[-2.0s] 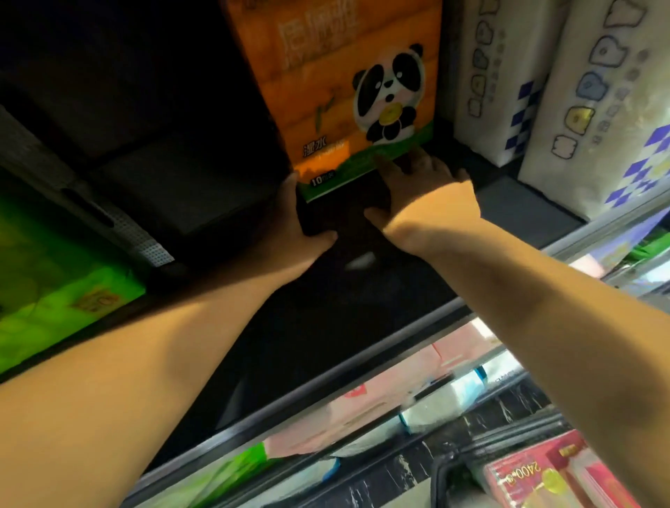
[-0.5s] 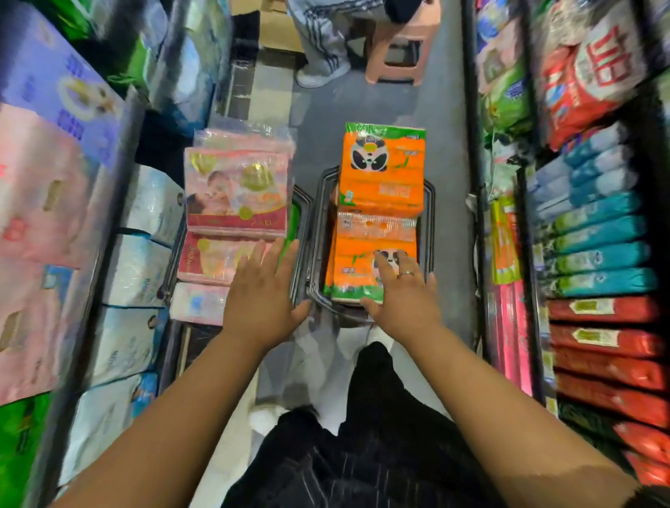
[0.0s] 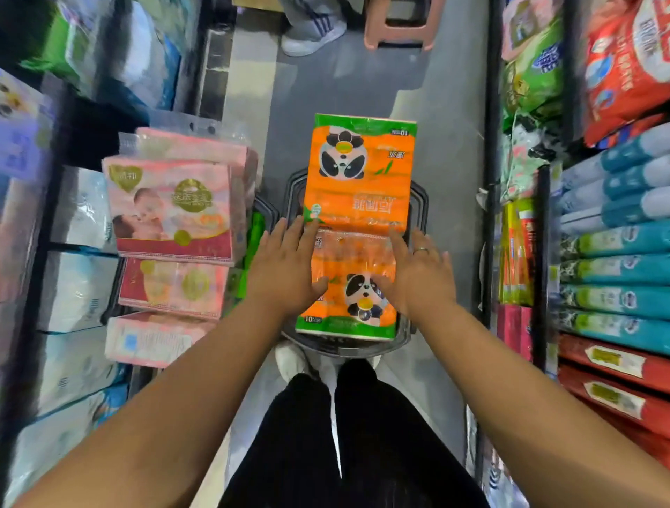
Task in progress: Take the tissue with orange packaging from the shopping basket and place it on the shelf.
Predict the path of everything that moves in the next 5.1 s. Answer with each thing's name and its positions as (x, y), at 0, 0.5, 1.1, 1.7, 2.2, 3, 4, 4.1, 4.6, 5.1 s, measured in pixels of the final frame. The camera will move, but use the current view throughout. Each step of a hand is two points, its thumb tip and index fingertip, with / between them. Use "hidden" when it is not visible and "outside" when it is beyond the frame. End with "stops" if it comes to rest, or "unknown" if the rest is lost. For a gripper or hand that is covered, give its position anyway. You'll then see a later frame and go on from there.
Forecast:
orange panda tissue pack: (361, 174) (359, 173) (359, 170) (351, 154) (243, 241) outside outside outside outside outside
left hand: (330, 265)/(311, 206) (334, 198)/(315, 155) (340, 190)/(316, 156) (326, 187)/(287, 143) (226, 314)/(112, 272) unknown
right hand: (374, 263)/(396, 218) (366, 209)/(402, 178) (363, 192)/(410, 165) (358, 188)/(413, 155) (275, 289)/(326, 187) outside outside outside outside outside

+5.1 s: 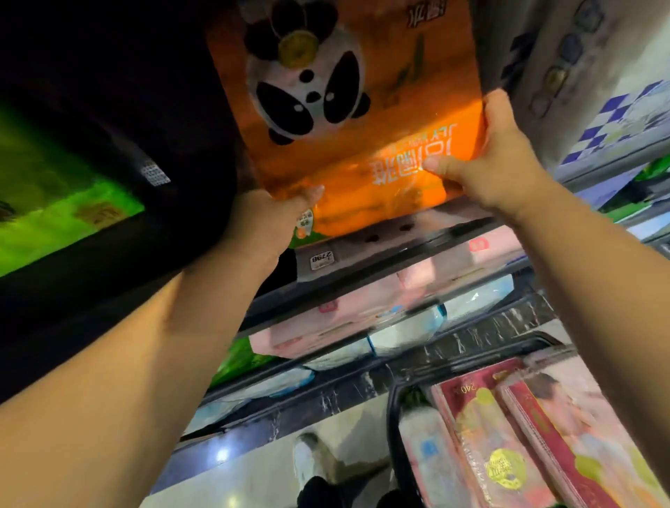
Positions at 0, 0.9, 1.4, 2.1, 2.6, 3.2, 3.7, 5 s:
orange panda tissue pack: (351, 110) (357, 55) (360, 24) (391, 67) stops

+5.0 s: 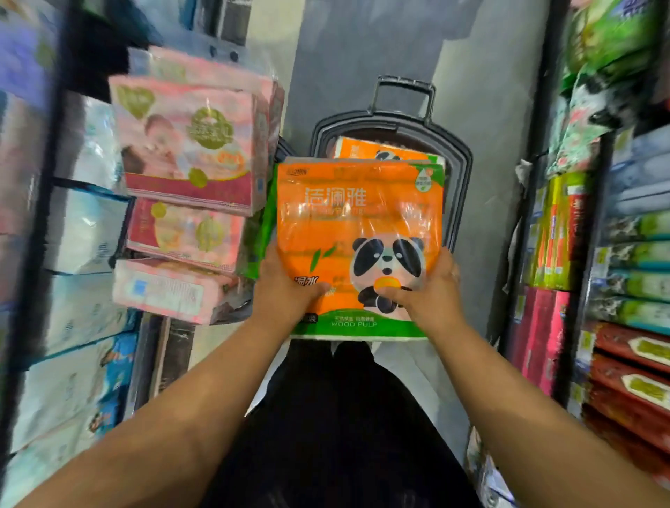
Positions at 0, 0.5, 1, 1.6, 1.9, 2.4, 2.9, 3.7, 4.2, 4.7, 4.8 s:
orange panda tissue pack: (359, 248) (53, 275) hidden hidden hidden hidden hidden hidden hidden hidden hidden
left hand: (335, 282)/(286, 237) (52, 354)/outside unknown
right hand: (378, 287)/(428, 249) (164, 314)/(221, 179) outside unknown

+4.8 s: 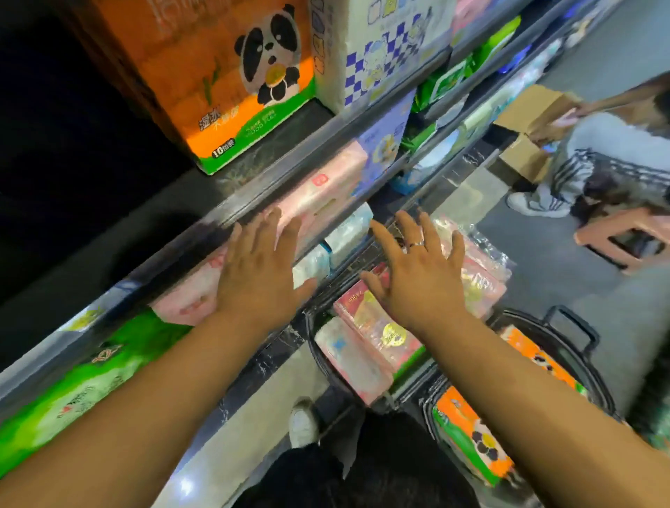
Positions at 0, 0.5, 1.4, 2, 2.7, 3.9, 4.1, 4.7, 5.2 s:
orange panda tissue pack: (542, 361) (542, 361) (542, 361) (537, 373) (543, 381) (565, 429) (540, 435) (367, 496) (116, 476)
left hand: (315, 274)/(292, 213) (443, 433)/(444, 359) (557, 430)/(572, 383) (510, 372)/(537, 342) (520, 375)/(544, 348) (533, 425)/(498, 397) (497, 443)/(474, 421) outside outside
right hand: (362, 268)/(375, 219) (495, 458)/(539, 417) (589, 455)/(618, 436) (535, 394)/(569, 369) (548, 400)/(573, 380) (629, 499)/(627, 469) (618, 499)/(622, 448) outside/(453, 437) (216, 495)/(259, 394)

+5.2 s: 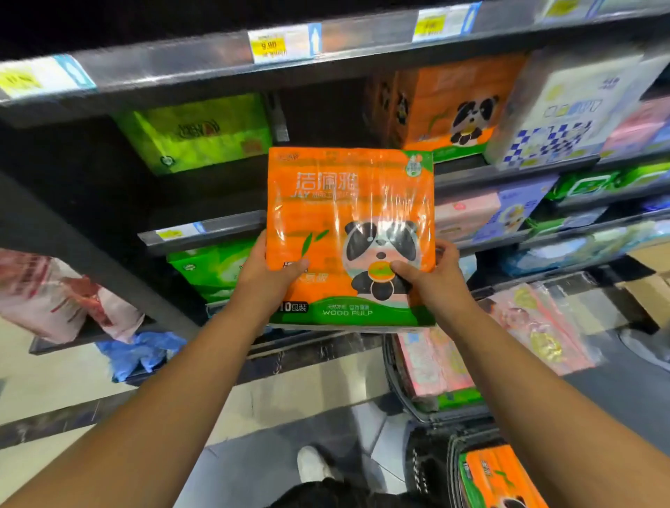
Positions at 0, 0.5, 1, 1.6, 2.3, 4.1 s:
orange panda tissue pack: (351, 237) (317, 181) (325, 144) (322, 131) (334, 125) (327, 93)
left hand: (309, 256)/(285, 228) (276, 221)/(267, 188) (291, 182)/(275, 157) (292, 160)/(261, 140) (307, 165)/(276, 141) (304, 136)/(283, 120)
right hand: (392, 262)/(422, 239) (361, 222)/(375, 183) (365, 175)/(378, 148) (356, 157)/(374, 130) (360, 160)/(384, 140) (341, 159)/(338, 131)

